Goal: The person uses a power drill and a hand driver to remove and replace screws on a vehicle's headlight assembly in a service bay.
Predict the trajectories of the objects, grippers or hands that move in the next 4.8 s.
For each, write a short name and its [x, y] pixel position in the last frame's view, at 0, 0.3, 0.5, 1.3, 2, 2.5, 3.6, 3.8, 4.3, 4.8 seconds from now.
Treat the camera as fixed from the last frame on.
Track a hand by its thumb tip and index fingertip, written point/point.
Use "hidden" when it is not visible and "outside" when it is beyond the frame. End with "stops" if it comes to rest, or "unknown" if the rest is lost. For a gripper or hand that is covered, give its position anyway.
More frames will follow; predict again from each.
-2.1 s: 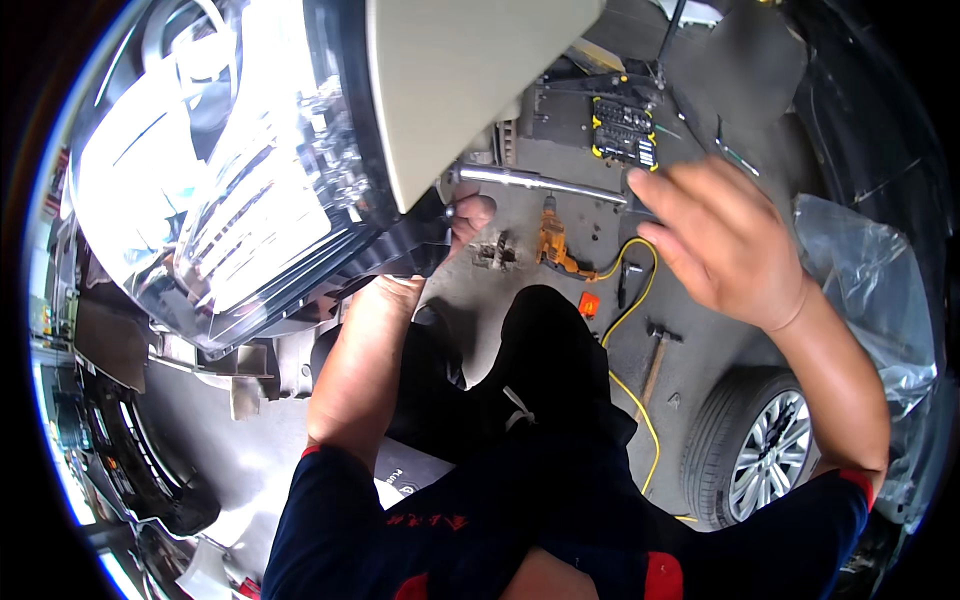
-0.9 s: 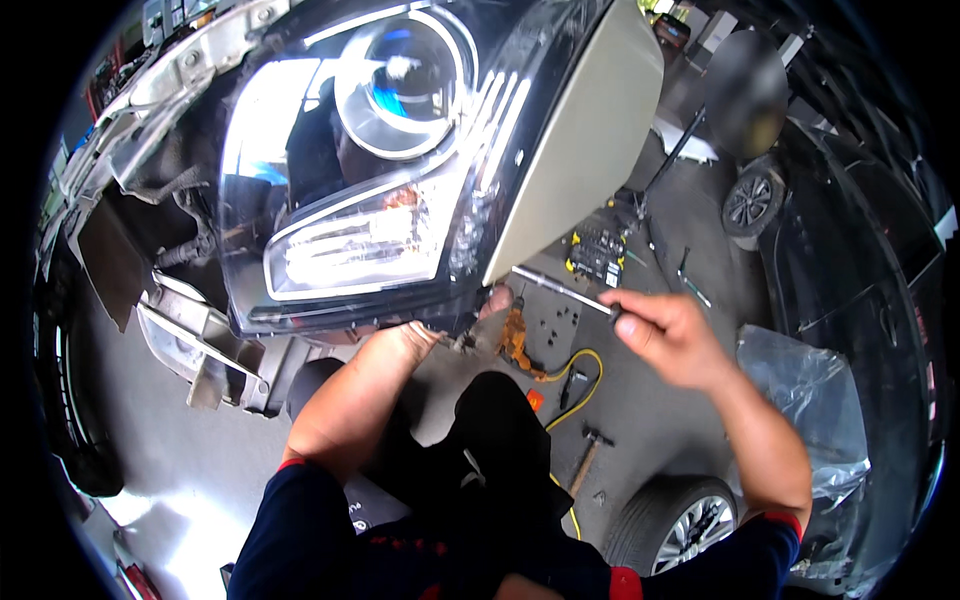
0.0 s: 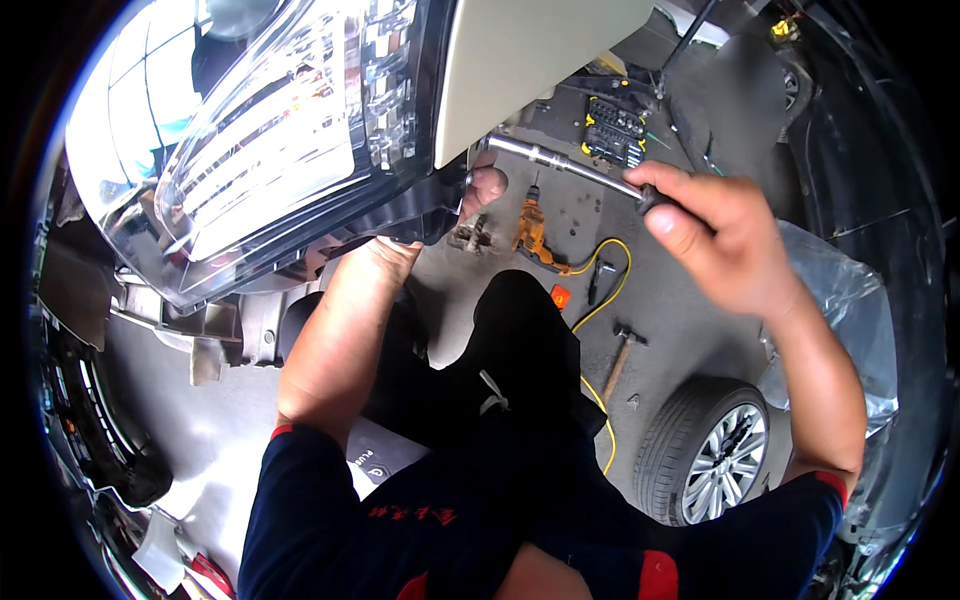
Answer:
socket driver with dark gray handle and chrome shaft: [615, 184] [610, 181] [617, 189] [602, 182] [612, 182] [611, 187] [625, 168] [616, 175] [598, 187] [589, 190]
left hand: [420, 112]/[440, 124] [408, 117]/[430, 127] [422, 112]/[441, 125] [426, 116]/[447, 133] [438, 125]/[450, 132] [470, 144]/[477, 142] [450, 146]/[494, 132] [465, 156]/[490, 136] [438, 134]/[456, 144] [399, 114]/[420, 126]
right hand: [656, 214]/[628, 187] [638, 217]/[623, 167] [649, 218]/[625, 189] [645, 214]/[635, 153] [668, 202]/[629, 186] [656, 212]/[635, 155] [648, 198]/[652, 139] [644, 214]/[640, 157] [645, 206]/[605, 220] [631, 234]/[600, 196]

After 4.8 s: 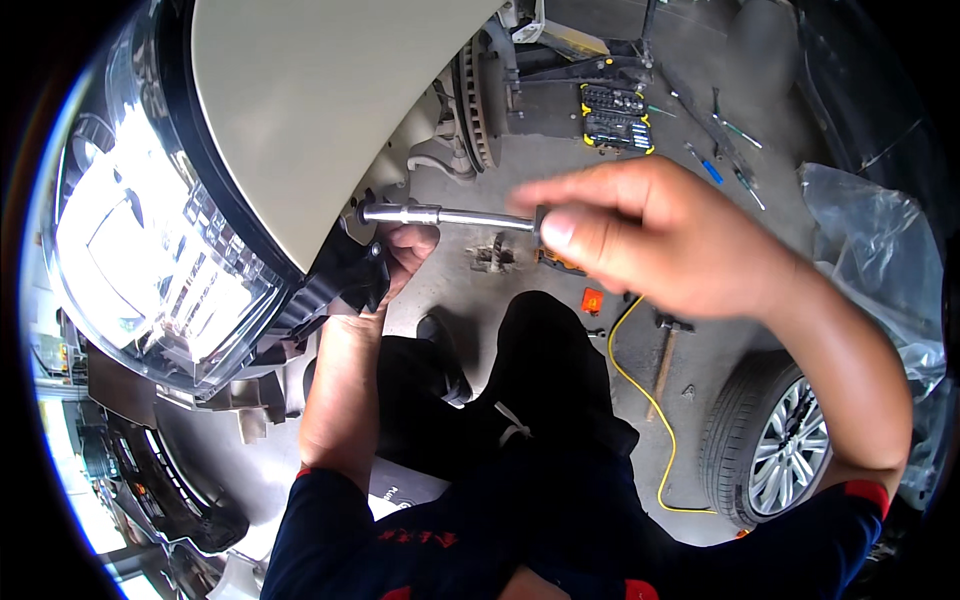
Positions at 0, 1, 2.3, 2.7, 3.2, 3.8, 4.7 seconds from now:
socket driver with dark gray handle and chrome shaft: [502, 220] [499, 234] [488, 241] [486, 249] [510, 229] [514, 248] [502, 238]
left hand: [334, 185]/[352, 192] [339, 199]/[343, 214] [340, 205]/[352, 222] [337, 204]/[346, 221] [325, 190]/[335, 203] [326, 194]/[337, 211] [345, 198]/[374, 191]
right hand: [561, 258]/[524, 220] [557, 282]/[530, 229] [546, 285]/[515, 241] [530, 279]/[511, 259] [607, 317]/[533, 232] [582, 365]/[563, 251] [599, 287]/[542, 257]

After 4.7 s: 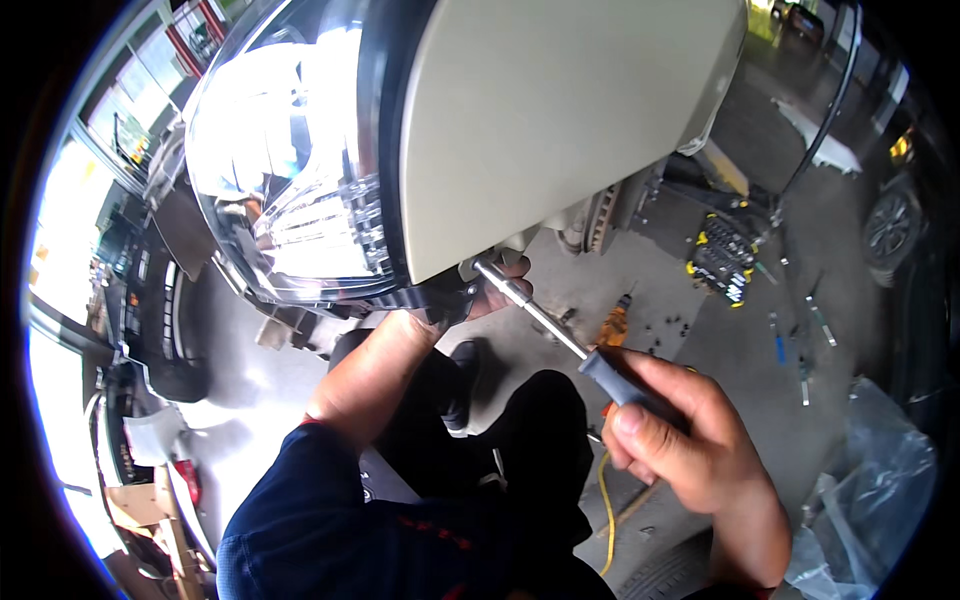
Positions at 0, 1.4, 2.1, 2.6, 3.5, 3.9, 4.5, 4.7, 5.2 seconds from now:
socket driver with dark gray handle and chrome shaft: [571, 342] [582, 342] [606, 325] [623, 325] [600, 340] [598, 338] [592, 342] [583, 337] [588, 329]
left hand: [469, 224]/[495, 233] [481, 217]/[504, 237] [476, 213]/[504, 225] [495, 246]/[532, 246] [489, 225]/[532, 226] [489, 231]/[528, 229] [490, 223]/[511, 249] [483, 219]/[501, 240] [475, 213]/[498, 236]
right hand: [616, 418]/[591, 369] [626, 388]/[596, 388] [629, 388]/[643, 356] [647, 359]/[656, 307] [614, 373]/[598, 387] [623, 359]/[592, 356] [590, 395]/[591, 367] [592, 379]/[592, 366] [608, 377]/[624, 326]

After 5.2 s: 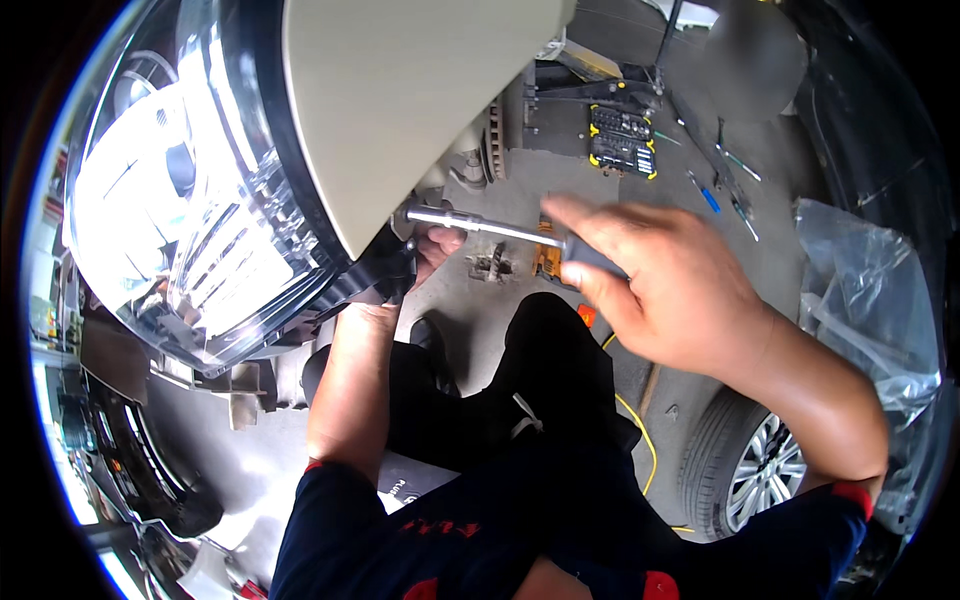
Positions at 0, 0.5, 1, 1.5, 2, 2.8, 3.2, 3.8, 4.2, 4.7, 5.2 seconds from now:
socket driver with dark gray handle and chrome shaft: [537, 237] [541, 240] [545, 247] [551, 245] [543, 251] [538, 262] [549, 252] [560, 220] [536, 253] [557, 239] [569, 223]
left hand: [372, 185]/[404, 195] [385, 187]/[421, 188] [405, 188]/[430, 184] [407, 195]/[436, 191] [397, 191]/[428, 196] [420, 212]/[440, 192] [439, 214]/[438, 185] [384, 180]/[419, 174] [377, 185]/[412, 172] [377, 182]/[418, 156] [371, 177]/[420, 148]
right hand: [580, 272]/[570, 219] [563, 276]/[572, 287] [571, 282]/[557, 292] [580, 270]/[561, 274] [571, 300]/[546, 284] [593, 288]/[554, 310] [599, 277]/[564, 262] [596, 266]/[582, 220] [587, 280]/[547, 284] [621, 219]/[566, 242] [603, 262]/[587, 195]

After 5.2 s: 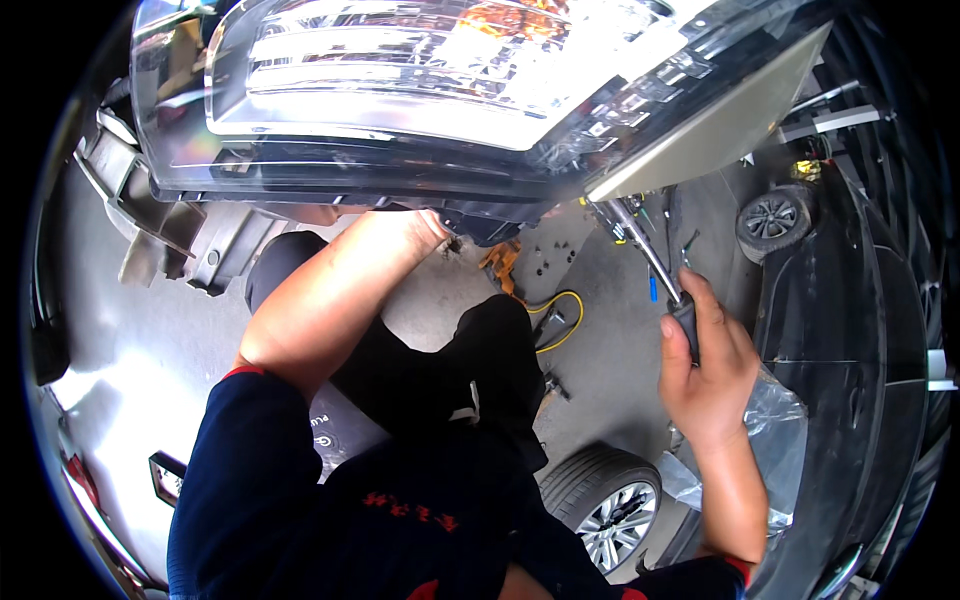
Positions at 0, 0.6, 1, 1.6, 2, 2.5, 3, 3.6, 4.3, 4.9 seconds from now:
socket driver with dark gray handle and chrome shaft: [665, 277] [653, 285] [682, 310] [703, 323] [712, 330] [698, 310] [728, 315] [655, 291] [670, 292] [670, 298]
left hand: [495, 97]/[563, 115] [521, 132]/[551, 134] [470, 88]/[520, 97] [483, 99]/[529, 103] [520, 130]/[532, 108] [479, 101]/[517, 101] [476, 101]/[513, 107] [475, 106]/[503, 111] [460, 102]/[482, 114] [447, 105]/[454, 116]
right hand: [667, 320]/[700, 270] [674, 337]/[691, 277] [762, 408]/[777, 374] [712, 464]/[701, 454] [726, 442]/[719, 436] [714, 466]/[692, 446] [772, 425]/[768, 394] [676, 369]/[681, 294] [671, 353]/[726, 334] [687, 377]/[709, 317]

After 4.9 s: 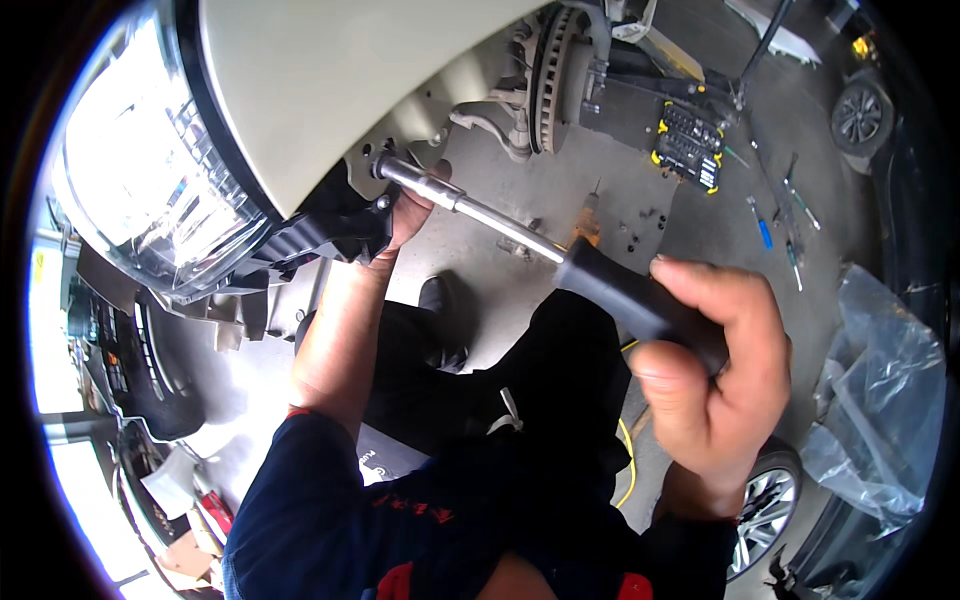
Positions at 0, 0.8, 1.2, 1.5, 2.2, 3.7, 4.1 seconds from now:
socket driver with dark gray handle and chrome shaft: [546, 249] [549, 244] [583, 233] [608, 223] [597, 239] [461, 292] [516, 264]
left hand: [377, 142]/[378, 150] [374, 154]/[392, 148] [389, 147]/[417, 137] [405, 139]/[437, 129] [417, 139]/[453, 128] [408, 162]/[448, 155] [427, 324]/[439, 307]
right hand: [619, 373]/[672, 256] [612, 355]/[652, 266] [676, 320]/[660, 276] [657, 326]/[705, 229] [658, 334]/[611, 285] [645, 515]/[657, 506] [714, 418]/[694, 406]

